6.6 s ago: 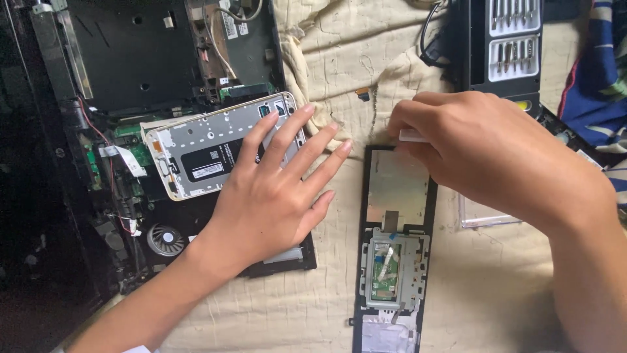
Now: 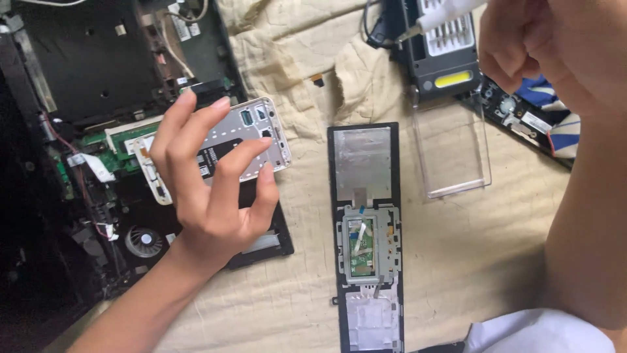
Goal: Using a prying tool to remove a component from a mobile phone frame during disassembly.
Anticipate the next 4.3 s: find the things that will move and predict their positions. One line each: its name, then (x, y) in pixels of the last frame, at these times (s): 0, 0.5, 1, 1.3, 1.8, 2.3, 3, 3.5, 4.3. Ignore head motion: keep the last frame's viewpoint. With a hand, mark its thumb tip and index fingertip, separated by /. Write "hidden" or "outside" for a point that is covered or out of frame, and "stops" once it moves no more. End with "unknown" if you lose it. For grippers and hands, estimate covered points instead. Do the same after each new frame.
silver Samsung phone frame: (211, 150) (194, 161) (198, 159) stops
slim silver precision screwdriver: (446, 12) (337, 138) (332, 136) (366, 120) (349, 143) (347, 148) (344, 146) stops
left hand: (271, 160)/(267, 138) (293, 173)/(260, 150) (279, 162)/(272, 160) (273, 163)/(270, 151) (286, 168)/(276, 178) (291, 170)/(280, 178) (297, 171)/(284, 174) stops
right hand: outside/(512, 59) (311, 124)/(320, 145) (302, 134)/(313, 146) (331, 136)/(342, 121) (320, 163)/(331, 148) (325, 169)/(326, 156) (324, 163)/(324, 153) (322, 167)/(323, 156) (318, 168)/(319, 160)

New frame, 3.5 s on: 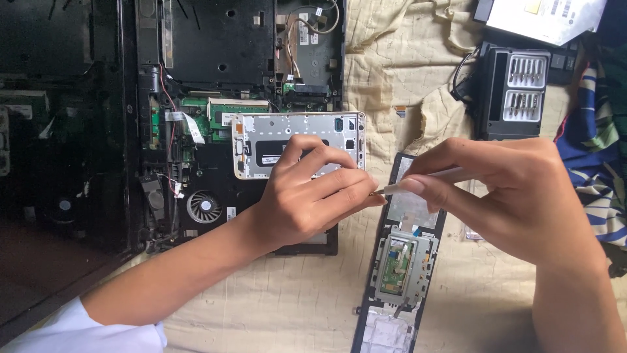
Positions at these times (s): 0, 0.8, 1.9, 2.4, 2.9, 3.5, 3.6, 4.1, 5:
silver Samsung phone frame: (298, 145) (297, 146) (301, 145) (295, 139) (313, 143) (355, 151) (354, 149) (358, 148) (371, 141)
slim silver precision screwdriver: (441, 176) (442, 178) (469, 158) (475, 141) (465, 152) (462, 149) (466, 146) (492, 117) (457, 128)
left hand: (380, 187)/(372, 186) (380, 189)/(374, 185) (345, 177)/(337, 87) (293, 165)/(263, 123) (317, 168)/(281, 106) (389, 173)/(353, 126) (388, 180)/(352, 115) (384, 183)/(342, 104) (376, 189)/(382, 160)
right hand: (412, 190)/(416, 180) (411, 189)/(416, 183) (434, 160)/(441, 145) (445, 146)/(453, 128) (425, 154)/(435, 130) (438, 156)/(440, 126) (443, 151)/(444, 128) (461, 125)/(467, 102) (434, 134)/(442, 119)

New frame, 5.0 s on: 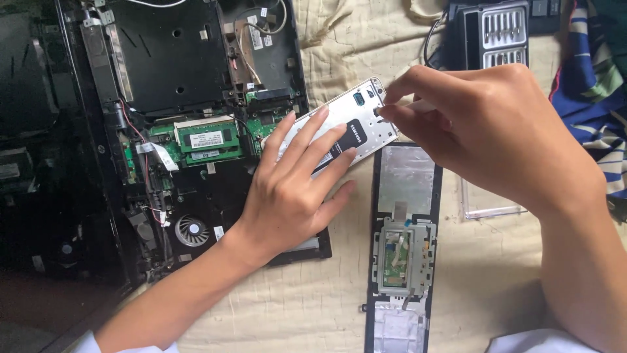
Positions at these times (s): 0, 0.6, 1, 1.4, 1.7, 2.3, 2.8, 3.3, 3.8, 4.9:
slim silver precision screwdriver: (416, 105) (420, 112) (416, 114) (405, 111) (404, 110) (403, 109) (400, 115) (400, 112) (397, 111) (395, 112)
left hand: (351, 182)/(351, 151) (344, 179)/(349, 152) (343, 177)/(349, 152) stops
right hand: (394, 115)/(398, 99) (399, 126)/(404, 111) (395, 132)/(407, 121) (390, 128)/(395, 112) (388, 126)/(392, 109) (381, 124)/(389, 107) (392, 129)/(386, 116) (386, 127)/(386, 102) (386, 115)/(383, 99) (396, 125)/(388, 103)

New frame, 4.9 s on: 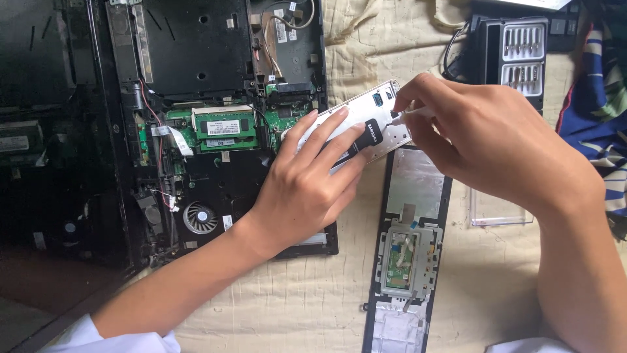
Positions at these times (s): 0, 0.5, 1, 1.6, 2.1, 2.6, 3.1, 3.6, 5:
slim silver precision screwdriver: (417, 113) (412, 117) (417, 117) (402, 119) (411, 121) (405, 120) (413, 120) (402, 121) (407, 118)
right hand: (418, 126)/(411, 103) (421, 127)/(408, 110) (413, 127)/(406, 103) (411, 115)/(405, 111) (419, 134)/(412, 110) (406, 101)/(423, 110) (424, 130)/(401, 107) (404, 116)/(415, 98) (413, 127)/(405, 105)

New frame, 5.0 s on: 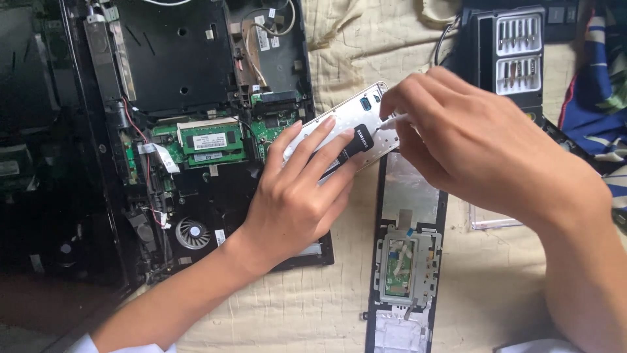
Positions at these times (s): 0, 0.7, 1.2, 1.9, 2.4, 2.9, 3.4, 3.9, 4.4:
slim silver precision screwdriver: (397, 121) (407, 122) (402, 121) (416, 119) (385, 122) (394, 119) (403, 117) (389, 123) hidden
left hand: (346, 181)/(356, 159) (345, 180)/(358, 153) (347, 180)/(358, 152) (351, 196)/(368, 154) (347, 191)/(358, 164) (343, 181)/(351, 159) (346, 179)/(352, 160) (349, 180)/(354, 157) (345, 172)/(352, 156)
right hand: (404, 130)/(394, 107) (392, 127)/(402, 97) (406, 114)/(390, 111) (406, 129)/(398, 118) (411, 125)/(398, 119) (395, 126)/(409, 133) (392, 116)/(394, 102) (418, 120)/(418, 121) (399, 127)/(396, 128)

